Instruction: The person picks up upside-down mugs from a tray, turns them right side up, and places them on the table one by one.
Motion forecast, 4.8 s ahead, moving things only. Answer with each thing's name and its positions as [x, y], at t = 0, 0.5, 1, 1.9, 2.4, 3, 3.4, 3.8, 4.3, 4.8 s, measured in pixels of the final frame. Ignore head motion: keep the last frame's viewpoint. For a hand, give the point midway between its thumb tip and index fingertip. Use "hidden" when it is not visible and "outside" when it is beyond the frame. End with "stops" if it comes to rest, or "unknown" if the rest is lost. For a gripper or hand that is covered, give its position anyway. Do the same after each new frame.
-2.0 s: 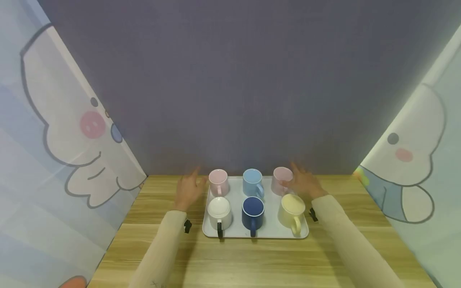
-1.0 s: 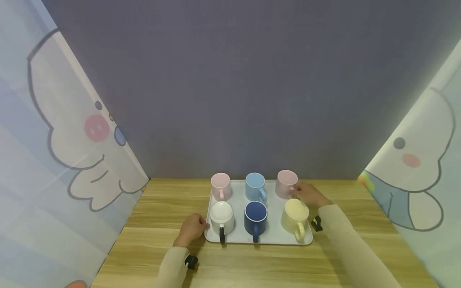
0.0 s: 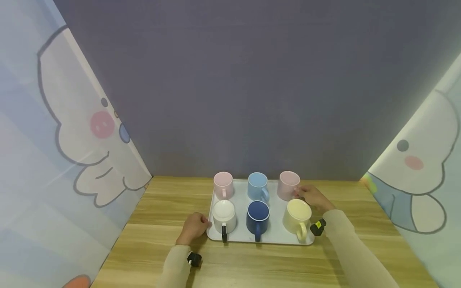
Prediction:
pink mug: [288, 186] [288, 184] [288, 179] [288, 176] [285, 174] [278, 174] [268, 174] [264, 176] [259, 174] [220, 169]
left hand: [205, 229] [205, 229] [205, 229] [205, 229] [205, 226] [229, 198] [260, 195] [258, 195] [251, 192] [216, 186]
right hand: [298, 195] [300, 194] [301, 189] [300, 187] [297, 187] [292, 190] [281, 193] [277, 195] [274, 199] [315, 204]

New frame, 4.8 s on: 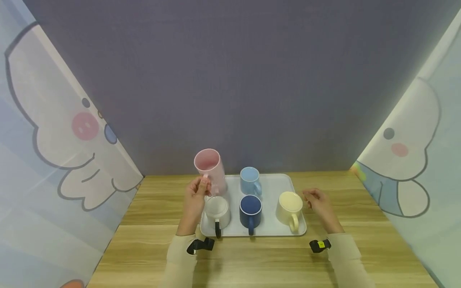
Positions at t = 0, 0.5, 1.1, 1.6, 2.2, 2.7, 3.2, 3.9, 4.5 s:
pink mug: [210, 166] [187, 171] [188, 179] stops
pink mug: [218, 188] [218, 188] [218, 188] [218, 188] [218, 188] [218, 188] [215, 181] [215, 182] [215, 172]
left hand: [206, 183] [183, 185] [185, 191] [186, 192] [182, 190] [209, 193] [215, 195] [209, 192] [208, 183]
right hand: [306, 196] [306, 209] stops

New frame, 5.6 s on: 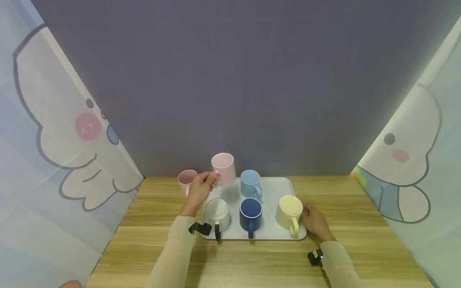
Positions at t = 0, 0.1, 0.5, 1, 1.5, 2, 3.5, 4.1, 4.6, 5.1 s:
pink mug: [224, 169] [224, 169] [226, 169] [224, 167] [222, 169] [229, 171] [246, 170] [280, 162] [302, 170] [305, 180]
left hand: [214, 178] [215, 178] [217, 180] [212, 177] [211, 179] [218, 181] [243, 191] [199, 200] [200, 222] [200, 222]
right hand: [307, 213] [307, 213] [307, 213] [307, 214] [305, 215] [304, 190] [259, 185] [290, 181] [310, 184] [311, 191]

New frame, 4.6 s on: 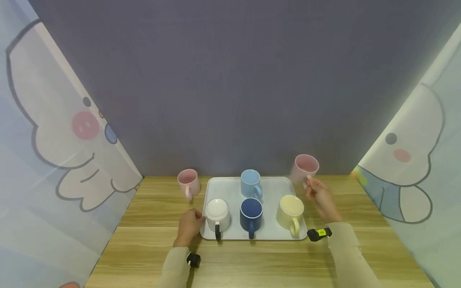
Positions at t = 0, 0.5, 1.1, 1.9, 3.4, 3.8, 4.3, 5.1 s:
pink mug: [304, 170] [306, 180] stops
yellow mug: [290, 212] [290, 212] [290, 212] [290, 212] [288, 211] [287, 209] [286, 205] [286, 188]
right hand: [312, 184] [312, 191] [311, 191] [309, 204] [292, 227] [293, 224] [295, 218] [295, 199]

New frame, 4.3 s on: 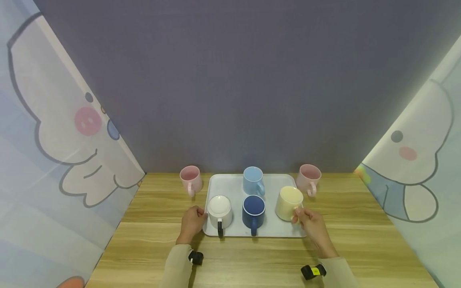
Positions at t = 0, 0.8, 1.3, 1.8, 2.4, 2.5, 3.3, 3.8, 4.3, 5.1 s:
yellow mug: [289, 203] [289, 186] [289, 181] [286, 178] [280, 175] [280, 175] [280, 174] [276, 174] [264, 176] [256, 176]
left hand: [202, 219] [202, 219] [202, 219] [202, 219] [203, 219] [202, 220] [202, 220] [203, 201] [254, 197] [252, 197]
right hand: [298, 216] [298, 197] [298, 193] [296, 192] [298, 190] [298, 191] [295, 191] [290, 192] [279, 194] [271, 195]

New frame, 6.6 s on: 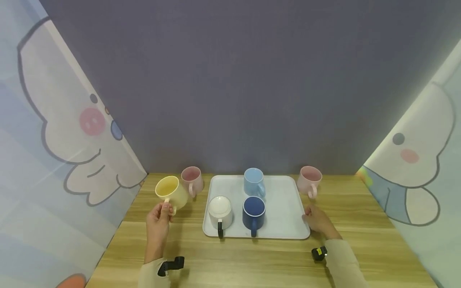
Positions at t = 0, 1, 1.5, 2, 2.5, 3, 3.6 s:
left hand: [165, 208] [172, 209] [170, 209] [172, 213] [221, 235] [224, 227] [223, 221]

